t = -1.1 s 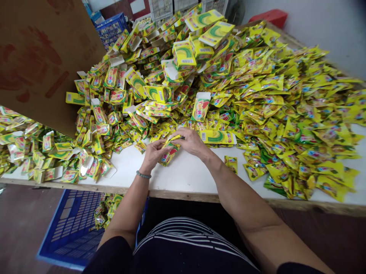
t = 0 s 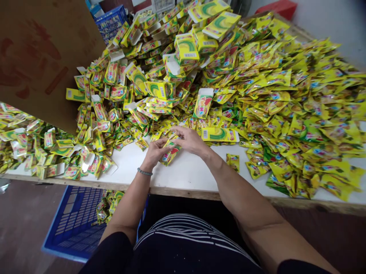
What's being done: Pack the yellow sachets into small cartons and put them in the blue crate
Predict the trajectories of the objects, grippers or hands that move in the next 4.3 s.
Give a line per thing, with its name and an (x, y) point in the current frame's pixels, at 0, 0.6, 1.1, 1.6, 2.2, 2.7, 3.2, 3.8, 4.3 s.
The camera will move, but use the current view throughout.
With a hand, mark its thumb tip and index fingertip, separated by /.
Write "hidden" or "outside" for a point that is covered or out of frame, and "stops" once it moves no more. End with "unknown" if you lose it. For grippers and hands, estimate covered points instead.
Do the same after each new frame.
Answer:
small yellow-green carton: (170, 154) (168, 150) (162, 144) (165, 145) (166, 148) (160, 148) hidden hidden hidden
small yellow-green carton: (220, 135) (220, 135) (220, 135) (220, 135) (220, 135) (220, 135) (210, 135) (166, 163) (164, 151)
yellow sachet: hidden hidden hidden hidden hidden (201, 146) (201, 146) (200, 145) (185, 152)
left hand: (175, 147)/(173, 141) (170, 141)/(169, 138) (161, 135)/(157, 132) (164, 138)/(160, 133) (164, 137)/(159, 136) (163, 136)/(161, 130) (111, 191)/(108, 183) (172, 167)/(163, 155) (168, 147)/(161, 141)
right hand: (174, 139)/(170, 132) (171, 137)/(168, 125) (167, 135)/(168, 133) (168, 138)/(166, 130) (169, 137)/(168, 137) (163, 139)/(158, 138) (217, 141)/(208, 123) (198, 145)/(202, 140) (180, 158)/(185, 148)

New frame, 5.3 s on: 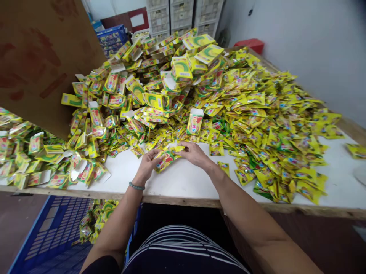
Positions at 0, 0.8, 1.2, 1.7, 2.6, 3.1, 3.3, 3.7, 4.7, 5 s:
small yellow-green carton: (165, 161) (127, 175) (132, 174) (163, 152) (165, 161) (166, 162) (163, 161) (162, 160) (166, 157) (165, 156)
yellow sachet: (177, 150) (132, 159) (139, 159) hidden hidden hidden hidden hidden hidden hidden
green sachet: hidden hidden (158, 144) (178, 148) (175, 148) (173, 149) (172, 148) (171, 150) hidden hidden
left hand: (166, 156)/(163, 153) (129, 167)/(129, 163) (134, 165)/(135, 162) (165, 144)/(161, 144) (166, 153)/(163, 150) (169, 157)/(167, 152) (166, 154)/(164, 149) (167, 156)/(166, 151) (169, 154)/(165, 148) (166, 149)/(161, 142)
right hand: (176, 152)/(175, 149) (142, 142)/(142, 142) (160, 137)/(158, 139) (176, 150)/(180, 148) (174, 149)/(175, 140) (173, 151)/(174, 142) (172, 150)/(174, 142) (172, 150)/(174, 140) (169, 145)/(169, 146) (171, 143)/(171, 136)

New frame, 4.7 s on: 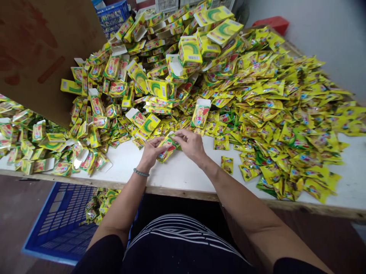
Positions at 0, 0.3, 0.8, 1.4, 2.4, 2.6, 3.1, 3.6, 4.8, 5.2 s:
small yellow-green carton: (168, 149) (166, 148) (165, 149) (167, 152) (174, 170) stops
small yellow-green carton: (150, 125) (150, 125) (150, 125) (150, 125) (150, 125) (150, 125) (150, 125) (150, 123) (171, 141) (172, 146)
yellow sachet: hidden hidden hidden hidden (192, 140) (188, 138) (180, 136) (182, 133) (193, 124) (188, 135)
left hand: (171, 146)/(167, 140) (168, 142)/(163, 134) (168, 143)/(163, 137) (168, 144)/(162, 138) (178, 145)/(171, 147) (179, 142)/(171, 141) (175, 135)/(170, 137) (165, 130)/(156, 126) (171, 138)/(167, 136) (173, 140)/(170, 139)
right hand: (171, 137)/(172, 138) (173, 135)/(174, 128) (169, 140)/(170, 137) (170, 140)/(170, 141) (192, 134)/(196, 134) (186, 144)/(191, 137) (178, 139)/(178, 135) (175, 136)/(177, 135) (186, 125)/(187, 124) (184, 137)/(185, 137)

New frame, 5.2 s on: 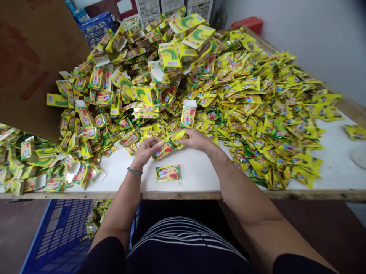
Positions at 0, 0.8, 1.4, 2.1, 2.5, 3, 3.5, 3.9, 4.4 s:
small yellow-green carton: (164, 150) (165, 152) (164, 150) (161, 147) (161, 150) (164, 151) (162, 151) (160, 149) (175, 177)
yellow sachet: (178, 138) (170, 138) hidden hidden hidden hidden hidden hidden hidden
left hand: (164, 144)/(162, 143) (170, 148)/(167, 141) (168, 147)/(165, 140) (160, 138)/(157, 132) (162, 139)/(156, 136) (164, 141)/(160, 137) (162, 140)/(159, 138) (157, 138)/(154, 134) (172, 151)/(170, 152)
right hand: (175, 140)/(176, 140) (170, 137)/(173, 136) (168, 136)/(168, 141) (163, 140)/(164, 140) (164, 140)/(163, 140) (165, 140)/(168, 140) (167, 140)/(164, 140) (163, 140)/(158, 140) (185, 121)/(196, 111)

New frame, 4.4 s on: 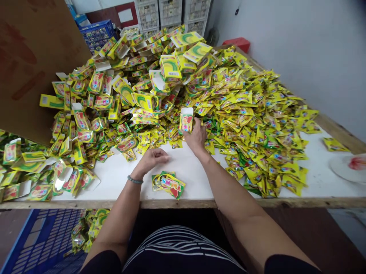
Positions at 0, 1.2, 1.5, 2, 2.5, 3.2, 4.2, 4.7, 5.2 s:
small yellow-green carton: (186, 122) (159, 154) (161, 158) (161, 157) (158, 157) (163, 159) (161, 156) (159, 156) (159, 153)
yellow sachet: hidden (175, 138) (170, 145) (170, 143) hidden hidden hidden hidden hidden
green sachet: hidden hidden (183, 129) (185, 128) (168, 141) (171, 147) hidden hidden hidden
left hand: (171, 158)/(168, 159) (162, 150)/(157, 146) (165, 151)/(162, 147) (165, 147)/(161, 147) (163, 146)/(160, 148) (167, 152)/(164, 148) (164, 146)/(161, 140) (161, 144)/(158, 143) (158, 143)/(154, 140)
right hand: (183, 128)/(193, 119) (175, 139)/(176, 136) (171, 149)/(170, 147) (183, 127)/(187, 125) (171, 139)/(178, 139) (169, 147)/(176, 148) (167, 146)/(164, 134) (159, 148)/(164, 151) (162, 145)/(158, 142)

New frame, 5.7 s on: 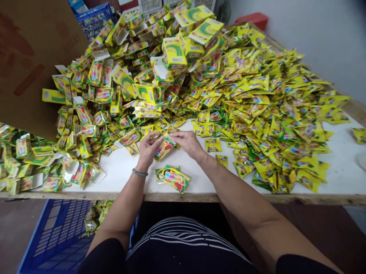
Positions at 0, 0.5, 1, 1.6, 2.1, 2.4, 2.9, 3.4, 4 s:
small yellow-green carton: (163, 176) (163, 176) (163, 176) (163, 176) (163, 176) (160, 186) (113, 202) hidden hidden
small yellow-green carton: (177, 179) (177, 179) (177, 179) (177, 179) (177, 179) (177, 187) (113, 203) hidden hidden
small yellow-green carton: (164, 147) (161, 148) (160, 147) (158, 148) (166, 162) (173, 181) (111, 199) hidden hidden
small yellow-green carton: (129, 138) (129, 138) (129, 138) (129, 138) (129, 138) (129, 138) (129, 138) (128, 138) (136, 145)
left hand: (164, 139)/(161, 135) (162, 138)/(158, 136) (160, 138)/(156, 135) (161, 138)/(158, 137) (173, 152)/(168, 144) (175, 194)/(172, 172) (117, 217)/(114, 195) (133, 136)/(124, 125) (140, 151)/(139, 147)
right hand: (167, 137)/(167, 136) (168, 142)/(163, 139) (167, 145)/(167, 143) (166, 145)/(164, 150) (177, 127)/(173, 136) (171, 137)/(173, 146) (167, 144)/(165, 146) (165, 147)/(163, 151) (169, 141)/(164, 141)

